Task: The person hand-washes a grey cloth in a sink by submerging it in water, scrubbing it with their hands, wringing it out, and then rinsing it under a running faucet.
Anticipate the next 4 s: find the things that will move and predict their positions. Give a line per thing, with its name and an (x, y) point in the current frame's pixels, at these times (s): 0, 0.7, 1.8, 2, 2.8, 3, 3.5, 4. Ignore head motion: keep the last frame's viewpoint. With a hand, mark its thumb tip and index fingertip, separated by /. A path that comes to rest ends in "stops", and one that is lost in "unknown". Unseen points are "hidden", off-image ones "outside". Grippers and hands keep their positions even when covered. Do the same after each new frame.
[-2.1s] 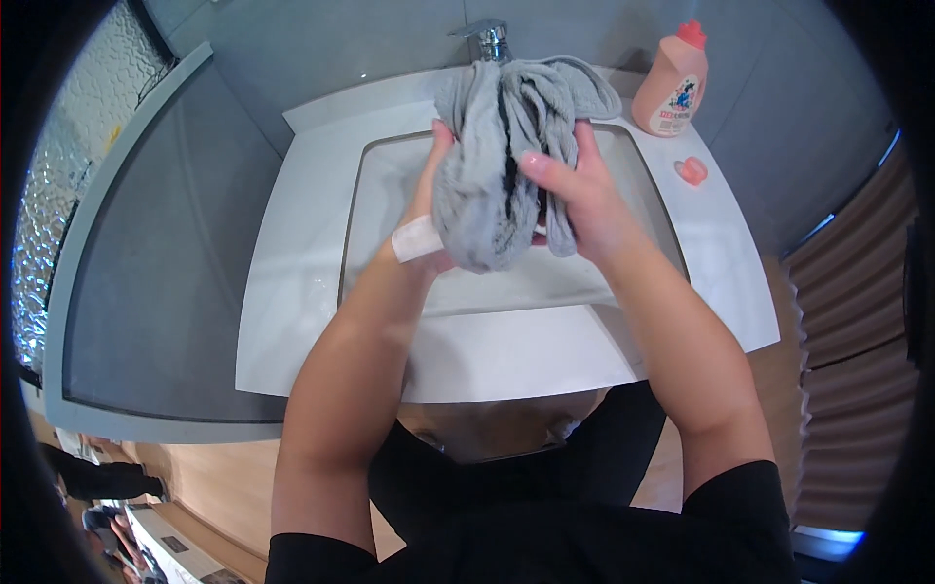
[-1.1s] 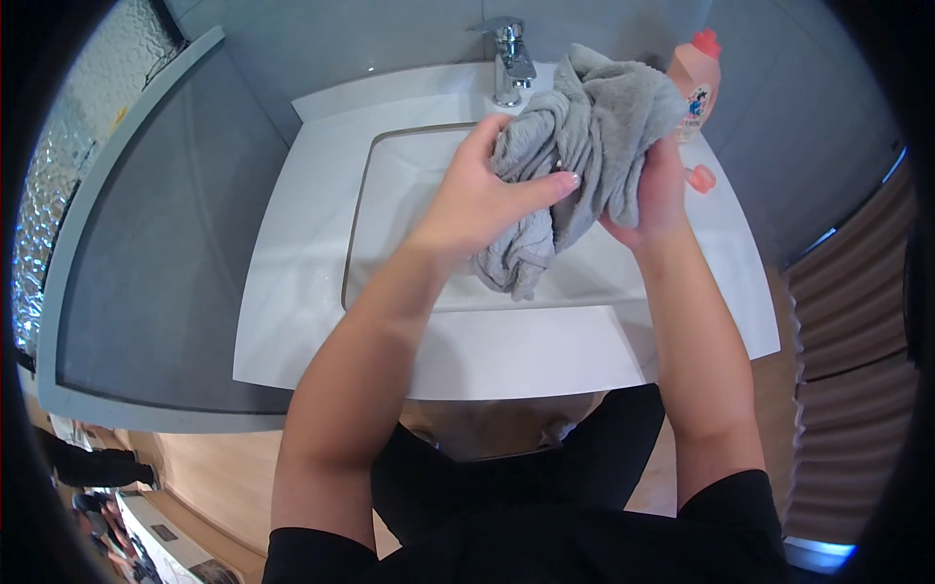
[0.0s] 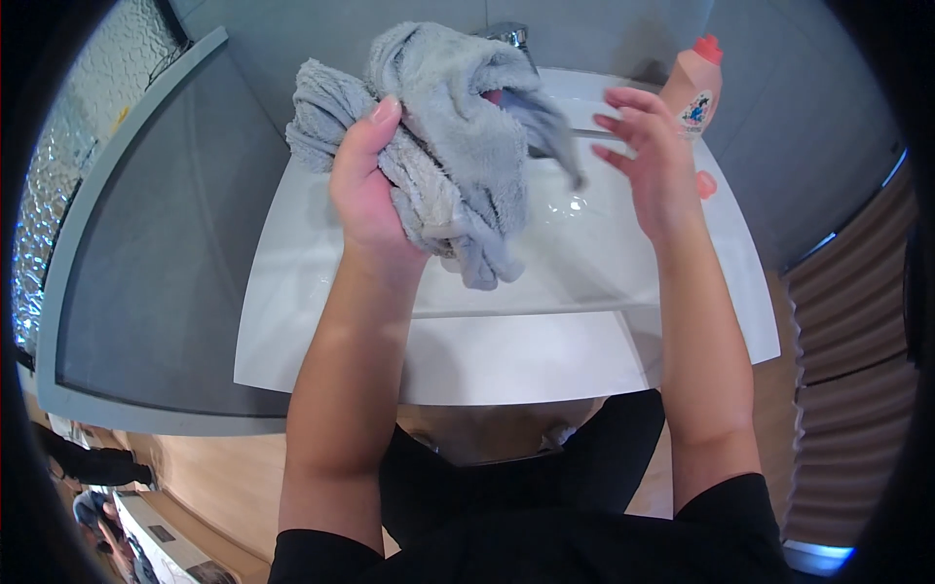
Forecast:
grey cloth: (438, 139) (500, 144) outside (618, 86) (563, 48) (542, 30) (502, 31) outside
left hand: (379, 100)/(453, 67) (471, 118)/(461, 106) outside unknown

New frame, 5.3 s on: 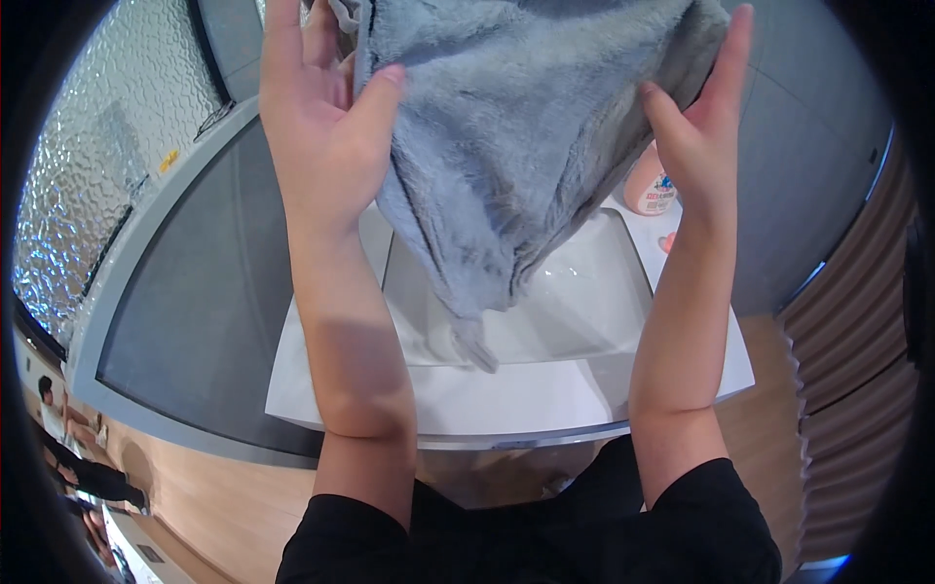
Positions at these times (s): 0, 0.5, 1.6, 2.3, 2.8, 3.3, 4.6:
grey cloth: (511, 131) (521, 155) (474, 192) (567, 123) (592, 115) (607, 118) (516, 132)
left hand: (400, 71)/outside (345, 48)/(340, 57) (370, 147)/(286, 6) (449, 103)/outside (639, 143)/(598, 60) (563, 134)/(540, 50) (408, 99)/(408, 76)
right hand: (652, 71)/(731, 6) (694, 62)/(726, 39) (558, 293)/(512, 65) (671, 71)/(664, 47) (594, 61)/(649, 2) (743, 127)/outside (617, 171)/(580, 159)

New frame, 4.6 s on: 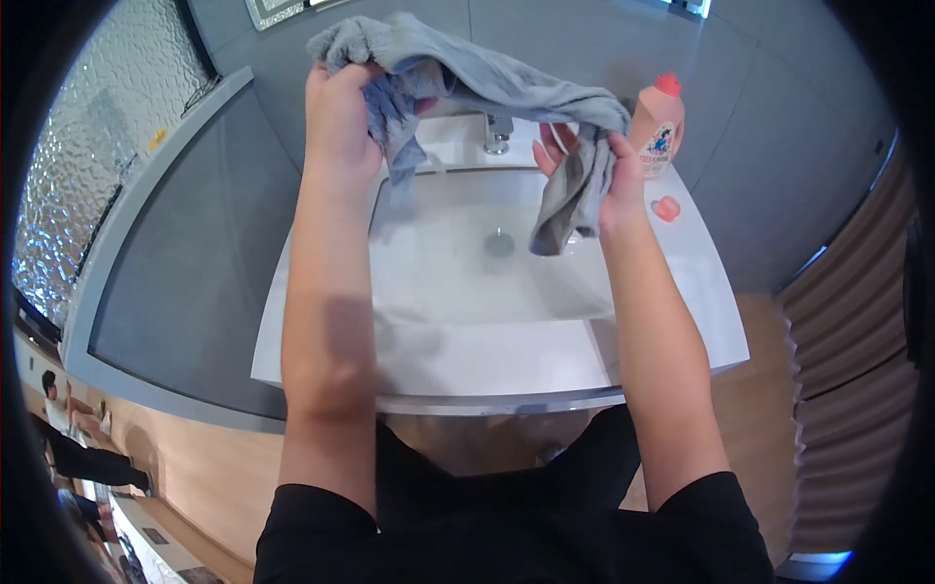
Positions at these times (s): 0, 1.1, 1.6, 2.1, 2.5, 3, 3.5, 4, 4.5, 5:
grey cloth: (489, 88) (561, 169) (611, 171) (610, 174) (604, 173) (613, 169) stops
left hand: (374, 58)/(376, 37) (470, 194)/(482, 148) (477, 259)/(503, 231) (484, 260)/(504, 231) (483, 274)/(506, 241) (483, 212)/(483, 214) (481, 199)/(471, 206) (465, 210)/(460, 205) (445, 220)/(446, 206) (426, 210)/(430, 198)
right hand: (600, 128)/(561, 116) (587, 161)/(553, 156) (652, 158)/(620, 136) (648, 155)/(613, 141) (644, 154)/(609, 142) (655, 152)/(619, 135) stops

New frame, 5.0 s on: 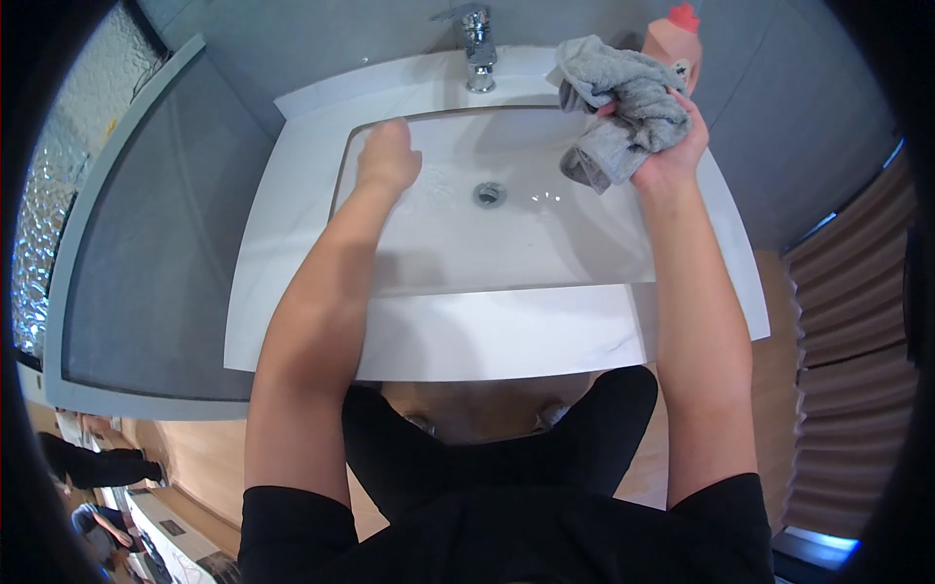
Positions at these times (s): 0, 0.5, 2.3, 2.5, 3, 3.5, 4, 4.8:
left hand: (404, 159)/(408, 145) (407, 138)/(402, 116) (450, 189)/(474, 183) (452, 191)/(478, 184) (453, 183)/(482, 169) (454, 195)/(482, 184) (454, 135)/(455, 131) (473, 131)/(475, 128)

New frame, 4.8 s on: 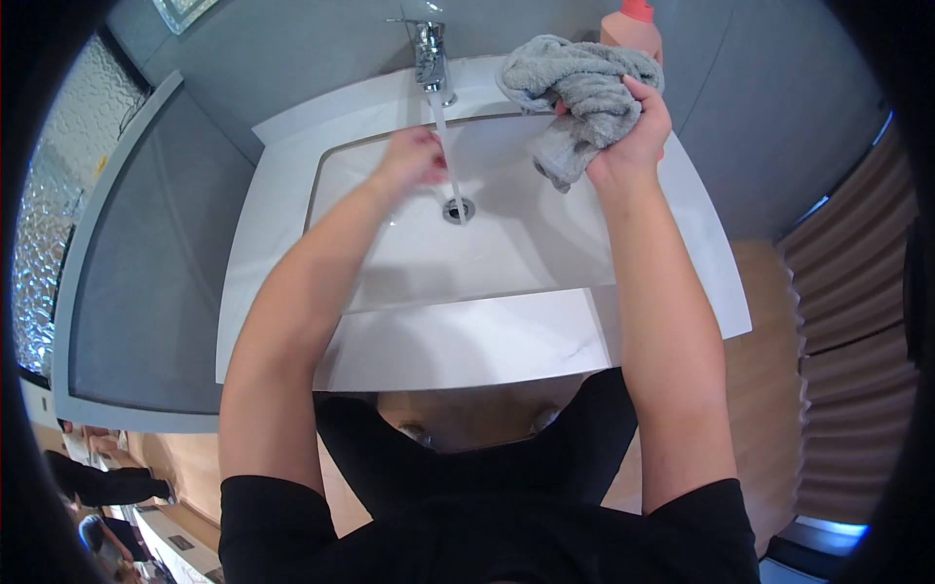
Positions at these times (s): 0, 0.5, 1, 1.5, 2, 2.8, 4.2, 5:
grey cloth: (580, 99) (578, 102) (575, 102) (576, 105) (573, 107) (572, 109) (502, 140) (438, 199)
left hand: (438, 146)/(441, 142) (469, 123)/(468, 151) (466, 135)/(483, 156) (460, 156)/(477, 170) (447, 156)/(456, 156) (439, 224)/(462, 215) (450, 161)/(464, 156) (367, 133)/(411, 135)
right hand: (628, 79)/(588, 61) (625, 77)/(592, 63) (623, 76)/(588, 62) (625, 79)/(583, 64) (621, 80)/(581, 67) (619, 80)/(580, 66) (530, 114)/(505, 116) (477, 171)/(486, 146)

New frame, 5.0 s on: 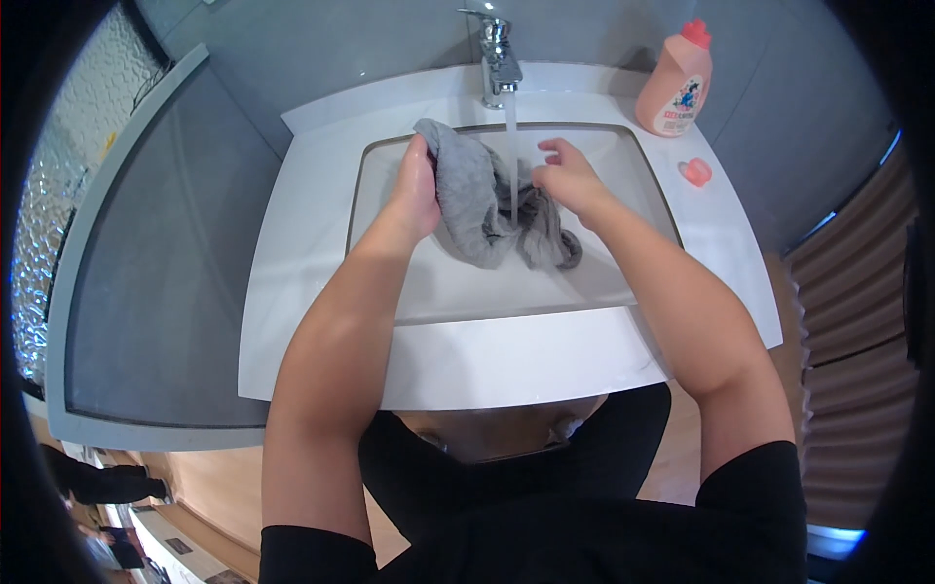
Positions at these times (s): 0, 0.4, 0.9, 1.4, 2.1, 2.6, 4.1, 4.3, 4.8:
grey cloth: (489, 204) (497, 229) (510, 205) (508, 212) (509, 205) (517, 211) (515, 197) (518, 217) (523, 210)
left hand: (419, 129)/(464, 135) (487, 157)/(511, 174) (478, 156)/(486, 167) (451, 144)/(460, 146) (483, 165)/(478, 168) (488, 163)/(485, 163) (471, 141)/(477, 128) (480, 150)/(492, 132) (491, 165)/(491, 147)
right hand: (531, 178)/(536, 153) (498, 191)/(503, 181) (540, 139)/(545, 144) (533, 167)/(519, 153) (535, 119)/(532, 137) (523, 137)/(522, 150) (540, 137)/(536, 136) (519, 179)/(506, 160) (529, 118)/(515, 130)

